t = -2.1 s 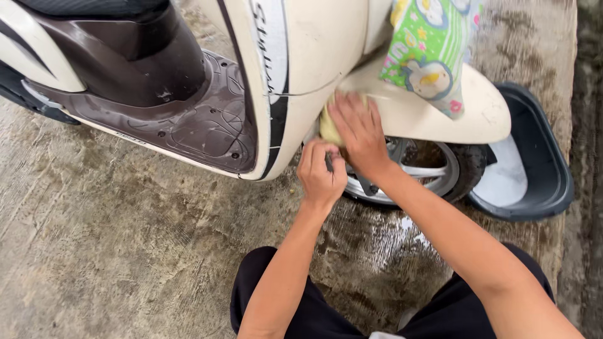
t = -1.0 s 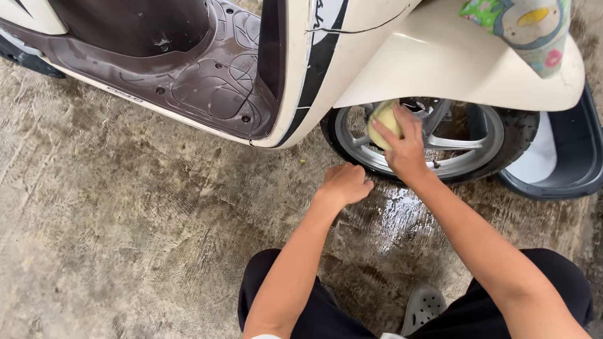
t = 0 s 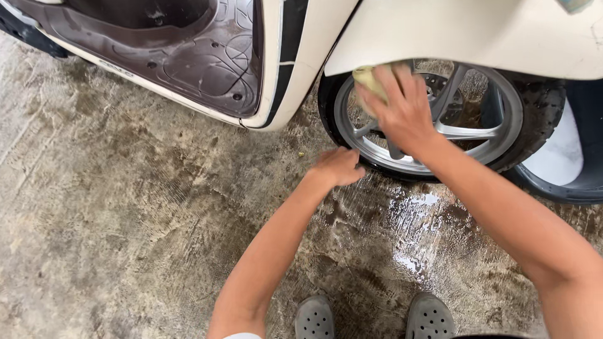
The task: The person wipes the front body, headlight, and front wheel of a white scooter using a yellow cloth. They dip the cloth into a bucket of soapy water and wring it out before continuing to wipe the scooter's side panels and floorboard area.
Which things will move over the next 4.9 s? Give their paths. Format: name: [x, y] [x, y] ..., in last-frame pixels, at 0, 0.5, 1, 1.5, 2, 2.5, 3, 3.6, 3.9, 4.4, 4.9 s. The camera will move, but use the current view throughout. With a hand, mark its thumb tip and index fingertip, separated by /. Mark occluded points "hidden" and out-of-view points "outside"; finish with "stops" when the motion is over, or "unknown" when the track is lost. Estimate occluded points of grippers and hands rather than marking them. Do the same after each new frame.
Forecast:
yellow cloth: [373, 87] [371, 85] [370, 104] [383, 138] [402, 122] [410, 121] [376, 119] [350, 185] [347, 190] [344, 184] [351, 101]
left hand: [363, 172]/[353, 160] [352, 171]/[347, 169] [343, 130]/[344, 128] [337, 139]/[345, 145] [346, 142]/[353, 153] [333, 142]/[342, 154] [327, 144]/[339, 155] [340, 169]/[336, 170] [327, 176]/[333, 180] [344, 163]/[346, 166] [318, 148]/[325, 150]
right hand: [372, 105]/[363, 91] [382, 106]/[364, 89] [382, 124]/[361, 113] [395, 152]/[372, 148] [408, 140]/[417, 115] [407, 129]/[415, 105] [374, 128]/[377, 109] [370, 186]/[369, 175] [378, 172]/[370, 169] [355, 171]/[346, 170] [350, 113]/[358, 92]

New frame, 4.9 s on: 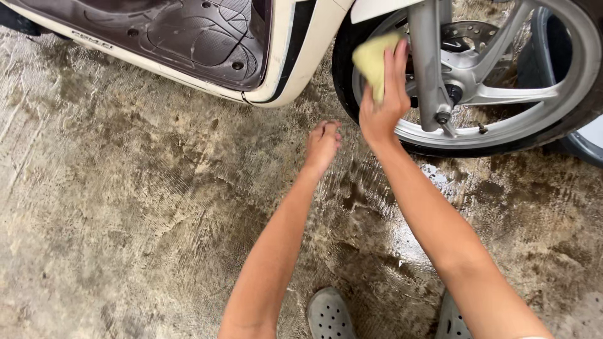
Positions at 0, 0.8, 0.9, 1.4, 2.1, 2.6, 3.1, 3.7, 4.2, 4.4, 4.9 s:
yellow cloth: [377, 62] [422, 146] [432, 150] [358, 122] [535, 135] [516, 136] [553, 38] [488, 18] [519, 19] [522, 29] [536, 21]
left hand: [334, 124]/[342, 125] [326, 136]/[335, 138] [327, 133]/[336, 134] [331, 147]/[336, 150] [377, 128]/[376, 139] [374, 132]/[371, 144] [370, 136]/[369, 145] [370, 138]/[369, 147] [366, 141]/[364, 150] [372, 146]/[369, 157] [371, 148]/[367, 156]
right hand: [374, 78]/[387, 50] [430, 160]/[413, 144] [439, 165]/[423, 151] [363, 135]/[352, 121] [535, 154]/[523, 126] [516, 135]/[515, 119] [534, 70]/[529, 44] [492, 32]/[489, 10] [522, 7]/outside [530, 47]/[542, 22] [520, 22]/[526, 12]

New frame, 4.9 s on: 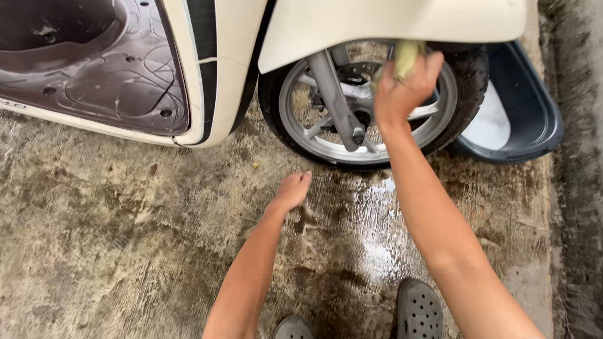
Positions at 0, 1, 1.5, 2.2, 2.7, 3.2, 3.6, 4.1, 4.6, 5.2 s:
yellow cloth: [406, 60] [382, 123] [386, 132] [382, 140] [356, 107] [399, 118] [380, 158] [386, 141] [398, 132] [387, 149]
left hand: [309, 172]/[308, 179] [311, 173]/[306, 178] [320, 170]/[315, 182] [321, 161]/[319, 165] [323, 161]/[323, 167] [320, 165]/[320, 167] [324, 168]/[324, 170] [330, 169]/[329, 172] [324, 171]/[326, 174] [314, 168]/[317, 172]
right hand: [396, 61]/[398, 54] [388, 135]/[377, 116] [393, 138]/[381, 112] [382, 150]/[377, 132] [361, 116]/[352, 98] [398, 120]/[398, 97] [380, 154]/[378, 151] [385, 151]/[381, 135] [396, 147]/[389, 124] [387, 144]/[390, 130]

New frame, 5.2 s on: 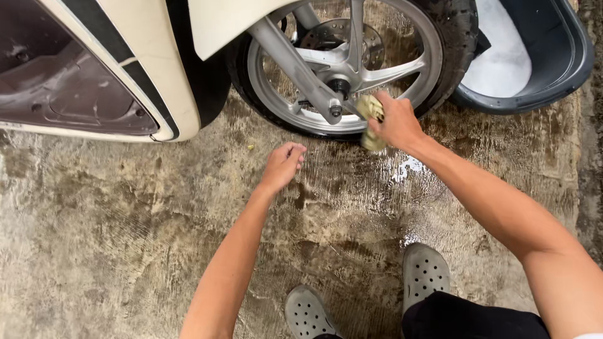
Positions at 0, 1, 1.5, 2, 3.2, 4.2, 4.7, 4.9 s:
yellow cloth: [372, 120] [359, 107] [345, 123] [362, 127] [367, 137] [346, 84] [354, 82] [366, 76]
left hand: [301, 149]/[306, 153] [309, 144]/[315, 148] [318, 153]/[322, 156] [302, 154]/[308, 159] [312, 152]/[316, 156] [308, 135]/[312, 137] [307, 133]/[311, 140] [300, 138]/[302, 144]
right hand: [371, 115]/[373, 99] [355, 113]/[361, 93] [350, 130]/[348, 115] [363, 116]/[367, 118] [360, 127]/[364, 127] [329, 82]/[323, 63] [362, 77]/[347, 58] [359, 78]/[344, 55]

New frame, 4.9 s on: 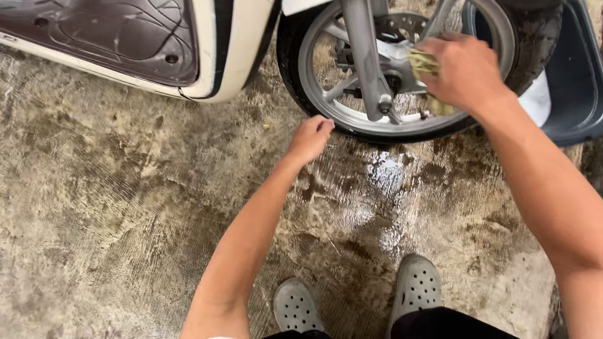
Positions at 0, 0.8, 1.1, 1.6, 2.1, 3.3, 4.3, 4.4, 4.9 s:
yellow cloth: [430, 75] [405, 94] [418, 103] [378, 114] [394, 137] [417, 117] [411, 92] [434, 136] [425, 110]
left hand: [332, 125]/[330, 132] [349, 126]/[347, 128] [352, 129]/[349, 131] [354, 129]/[352, 130] [346, 140]/[342, 143] [342, 148]/[340, 146] [380, 70]/[371, 51] [378, 75]/[370, 52] [383, 73]/[376, 60]
right hand: [421, 77]/[413, 48] [400, 96]/[406, 70] [415, 107]/[424, 86] [381, 115]/[372, 102] [398, 129]/[406, 118] [414, 113]/[421, 102] [419, 93]/[419, 71] [422, 143]/[428, 138] [411, 103]/[420, 93]

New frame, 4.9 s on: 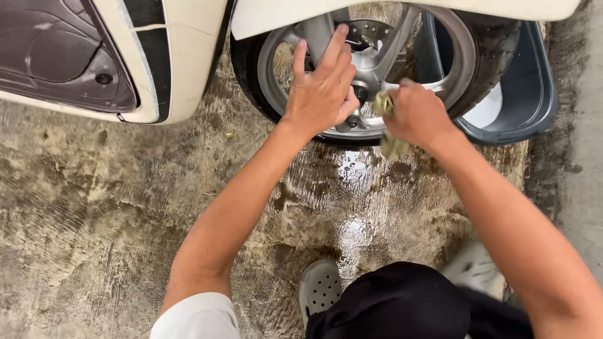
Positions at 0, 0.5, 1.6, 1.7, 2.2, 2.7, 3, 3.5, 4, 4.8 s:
yellow cloth: [389, 121] [401, 131] [594, 66] [585, 67] outside outside outside outside outside outside
left hand: [344, 88]/[337, 74] [338, 90]/[329, 78] outside outside outside outside outside outside outside outside
right hand: [375, 114]/[383, 103] [400, 135]/[389, 110] [592, 88]/[564, 86] [581, 77]/[544, 62] outside outside outside outside outside outside

